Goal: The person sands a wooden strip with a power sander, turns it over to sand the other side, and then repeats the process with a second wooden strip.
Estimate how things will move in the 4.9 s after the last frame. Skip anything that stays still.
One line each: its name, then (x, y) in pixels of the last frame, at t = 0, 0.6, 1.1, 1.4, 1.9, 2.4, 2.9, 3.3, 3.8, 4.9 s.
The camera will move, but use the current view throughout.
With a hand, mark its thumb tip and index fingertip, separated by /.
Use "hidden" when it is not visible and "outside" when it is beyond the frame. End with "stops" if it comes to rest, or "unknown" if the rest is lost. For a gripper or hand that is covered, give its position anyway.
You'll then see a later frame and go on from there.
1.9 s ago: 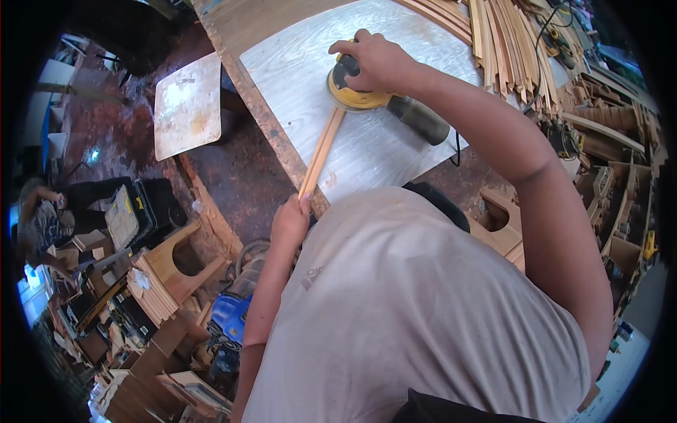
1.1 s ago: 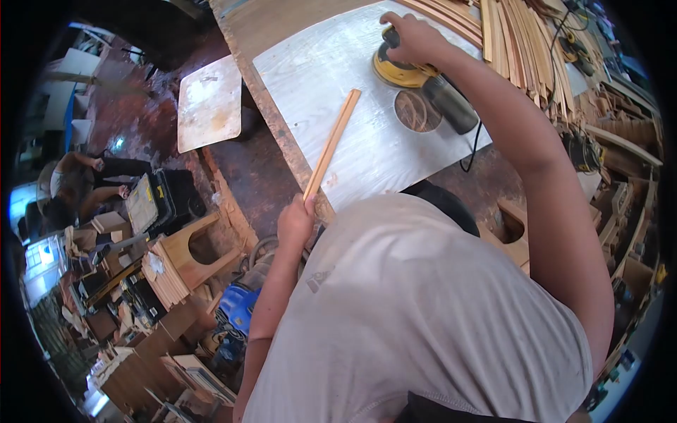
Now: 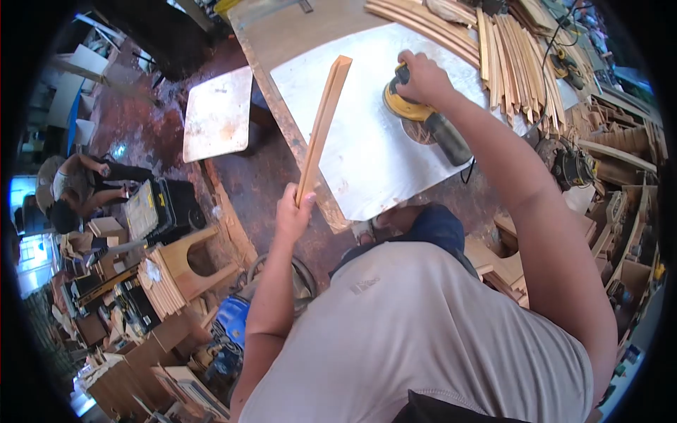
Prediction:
curved wooden strip: (323, 127) (313, 116) (326, 159) (324, 149) (323, 167) (329, 130) (327, 124) (329, 166) (333, 149) (326, 148)
left hand: (313, 190)/(306, 195) (300, 189)/(294, 187) (309, 203)/(301, 198) (316, 182)/(305, 184) (328, 189)/(324, 183) (324, 162)/(325, 169) (320, 163)/(322, 175) (320, 189)/(316, 193) (329, 169)/(326, 178) (318, 159)/(317, 168)
right hand: (400, 83)/(403, 58) (403, 87)/(408, 61) (398, 82)/(403, 57) (399, 84)/(401, 59) (402, 88)/(394, 65) (401, 87)/(398, 64) (396, 88)/(395, 63) (398, 89)/(395, 64) (396, 88)/(397, 61) (394, 89)/(390, 64)

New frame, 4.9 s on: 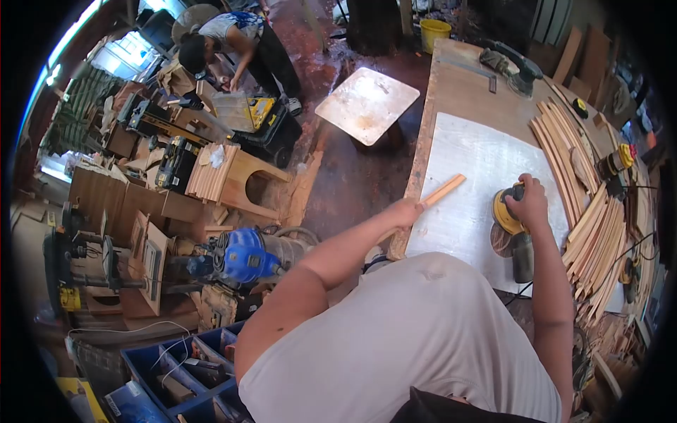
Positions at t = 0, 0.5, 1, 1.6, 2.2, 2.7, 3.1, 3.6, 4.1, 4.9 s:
curved wooden strip: (436, 197) hidden hidden hidden hidden (427, 158) (441, 171) (444, 180) (432, 181) (411, 198)
left hand: (426, 198)/(418, 204) (644, 130)/(631, 126) unknown
right hand: (509, 196)/(519, 177) (323, 321)/(311, 308) (390, 299)/(380, 288) (400, 289)/(394, 280) (364, 279)/(363, 269) (506, 316)/(495, 330) (484, 335)/(467, 341) (483, 334)/(464, 338) (480, 336)/(460, 341) (509, 324)/(496, 330)

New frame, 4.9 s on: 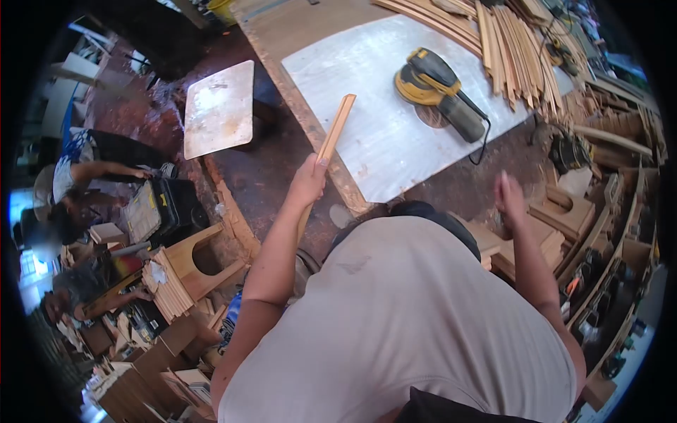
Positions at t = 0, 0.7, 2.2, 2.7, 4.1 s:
yellow and black power sander: (431, 85) (404, 93) (362, 102) (370, 98) (392, 83)
curved wooden strip: (325, 154) (347, 158) (333, 150) (333, 148) (268, 136)
left hand: (324, 156)/(325, 168) (346, 162)/(341, 177) (327, 157)/(324, 171) (327, 158)/(323, 171) (268, 154)/(264, 159)
right hand: (501, 174)/(495, 187) (394, 84)/(383, 58) (347, 91)/(339, 68) (355, 83)/(350, 60) (375, 65)/(374, 42)

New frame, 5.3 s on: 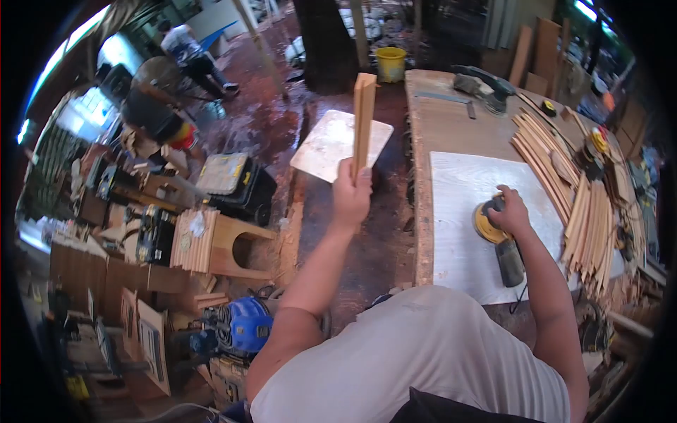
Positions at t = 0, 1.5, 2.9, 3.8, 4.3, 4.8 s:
yellow and black power sander: (495, 224) (546, 221) (546, 221) (480, 222) (518, 215) (529, 226)
curved wooden strip: (362, 137) (536, 213) (600, 230) hidden hidden hidden
curved wooden strip: hidden hidden (576, 189) (325, 250) (358, 238) (438, 223)
left hand: (366, 164)/(363, 162) (534, 152)/(536, 160) (567, 186)/(568, 181) (232, 255)/(288, 234) (288, 235)/(314, 220) (410, 213)/(412, 204)
right hand: (491, 209)/(499, 184) (535, 266)/(528, 257) (587, 267)/(592, 258) (478, 211)/(486, 183) (517, 202)/(519, 174) (531, 214)/(534, 195)

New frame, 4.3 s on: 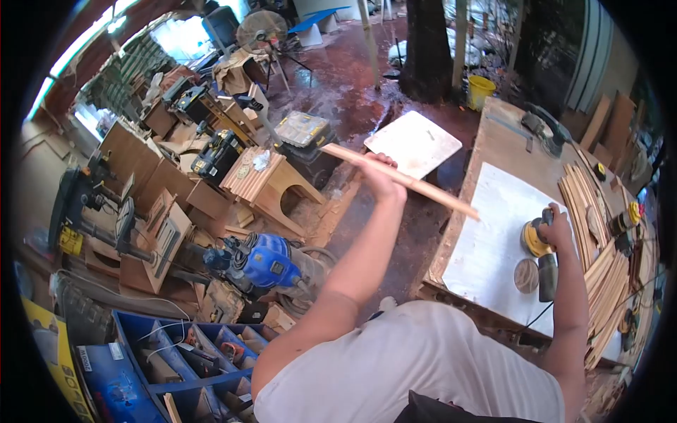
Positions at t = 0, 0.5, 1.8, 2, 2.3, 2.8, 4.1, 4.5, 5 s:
yellow and black power sander: (540, 239) (546, 253) (543, 252) (543, 253) (542, 251) (544, 250) (545, 244) (508, 235) (517, 210)
curved wooden strip: (402, 180) (469, 211) (491, 253) (500, 242) (497, 240) (488, 231) (496, 232) (485, 240) (489, 235)
left hand: (353, 156)/(376, 153) (448, 188)/(452, 185) (472, 267)/(466, 274) (480, 256)/(471, 263) (474, 258)/(466, 259) (470, 253)/(465, 258) (479, 251)/(467, 254) stops
right hand: (541, 224)/(549, 201) (550, 240)/(558, 225) (548, 239)/(557, 221) (548, 241)/(555, 222) (547, 240)/(554, 222) (496, 340)/(491, 334) (547, 235)/(557, 213) (518, 226)/(520, 201) (524, 196)/(525, 176)

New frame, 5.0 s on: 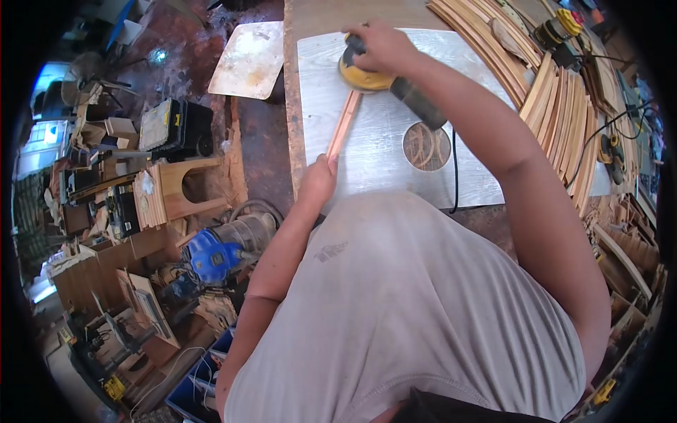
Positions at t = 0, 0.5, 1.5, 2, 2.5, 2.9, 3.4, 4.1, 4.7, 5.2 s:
yellow and black power sander: (370, 72) (349, 138) (344, 136) (363, 120) (387, 88) (330, 163) (409, 65) (369, 107) (353, 142) (376, 92)
curved wooden strip: (343, 127) (341, 138) (338, 163) (332, 156) (345, 143) (354, 119) (347, 140) (341, 153) (333, 168) (341, 147)
left hand: (335, 153)/(326, 163) (332, 162)/(324, 171) (328, 189)/(321, 196) (320, 186)/(313, 195) (324, 190)/(316, 200) (327, 184)/(319, 193) (324, 191)/(316, 199) (329, 186)/(321, 195) stops
right hand: (358, 55)/(345, 30) (347, 132)/(323, 105) (344, 133)/(320, 109) (358, 114)/(335, 84) (377, 75)/(362, 46) (338, 165)/(311, 142) (398, 46)/(389, 19) (359, 94)/(338, 63) (344, 135)/(317, 110) (363, 78)/(344, 50)

